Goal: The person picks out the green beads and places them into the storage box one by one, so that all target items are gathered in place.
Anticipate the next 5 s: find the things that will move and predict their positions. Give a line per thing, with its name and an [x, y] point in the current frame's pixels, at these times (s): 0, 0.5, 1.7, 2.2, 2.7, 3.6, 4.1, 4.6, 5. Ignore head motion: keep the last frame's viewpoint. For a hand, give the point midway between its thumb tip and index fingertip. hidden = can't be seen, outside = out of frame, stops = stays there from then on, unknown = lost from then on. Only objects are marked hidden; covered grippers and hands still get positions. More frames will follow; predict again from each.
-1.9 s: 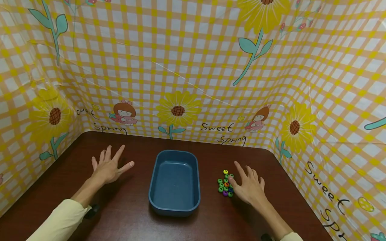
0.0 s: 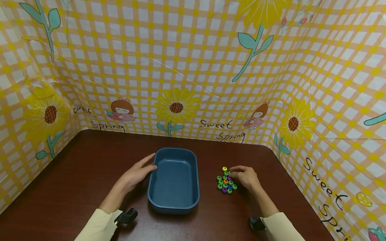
green bead: [230, 173] [230, 173] [205, 163] [190, 164] [191, 166] [190, 168] [190, 169] [189, 177] [189, 177]
right hand: [239, 171] [239, 171] [215, 161] [201, 162] [201, 164] [200, 166] [200, 167] [201, 166] [216, 163]

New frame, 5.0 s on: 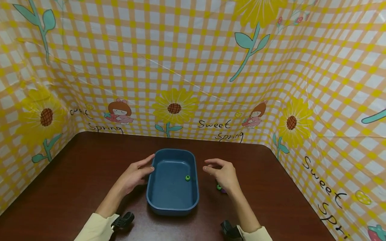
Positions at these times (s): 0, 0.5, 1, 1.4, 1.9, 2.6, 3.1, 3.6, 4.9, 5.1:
green bead: [234, 187] [234, 187] [234, 187] [234, 187] [234, 186] [234, 186] [231, 178] [218, 173] [191, 172] [190, 173]
right hand: [215, 164] [234, 164] [242, 174] [244, 182] [243, 186] [243, 186] [241, 177] [228, 173] [201, 172] [201, 173]

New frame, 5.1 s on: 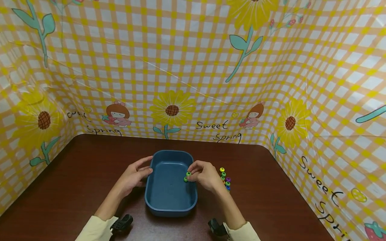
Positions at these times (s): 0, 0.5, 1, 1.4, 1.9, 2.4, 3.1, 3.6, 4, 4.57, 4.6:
green bead: [188, 174] [188, 175] [188, 176] [187, 183] stops
right hand: [199, 174] [199, 175] [198, 176] [198, 175] [203, 170] [219, 166] [234, 169] [233, 171] [231, 172] stops

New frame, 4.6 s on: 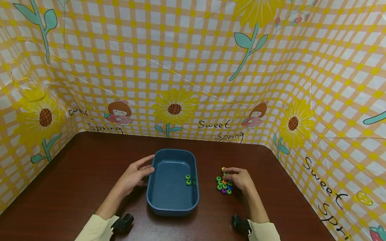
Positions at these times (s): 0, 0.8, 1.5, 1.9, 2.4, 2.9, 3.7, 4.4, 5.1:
green bead: [225, 174] [225, 174] [224, 175] [224, 175] [224, 175] [222, 169] [199, 167] [187, 171] [185, 174]
right hand: [232, 173] [232, 173] [233, 173] [233, 174] [232, 174] [231, 168] [209, 166] [197, 170] [195, 173]

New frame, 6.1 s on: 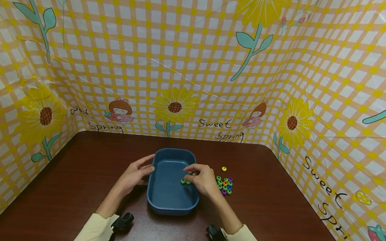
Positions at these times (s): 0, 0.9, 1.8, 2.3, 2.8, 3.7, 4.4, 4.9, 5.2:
green bead: [218, 178] [218, 178] [218, 178] [218, 178] [218, 178] [218, 176] [211, 170] [202, 168] [195, 171]
right hand: [195, 173] [206, 167] [226, 171] [227, 174] [227, 175] [227, 174] [220, 168] [211, 166] [204, 169]

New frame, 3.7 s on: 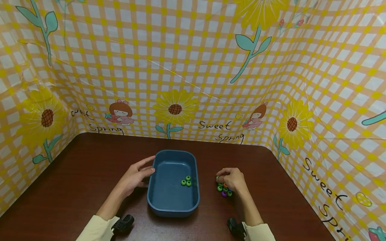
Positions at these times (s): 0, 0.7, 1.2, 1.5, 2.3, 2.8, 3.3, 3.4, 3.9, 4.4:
green bead: [218, 177] [211, 171] [202, 170] [195, 172] [189, 179] [188, 180] [188, 181] [188, 181] [187, 187] [187, 187]
right hand: [227, 176] [220, 169] [211, 168] [205, 170] [198, 177] stops

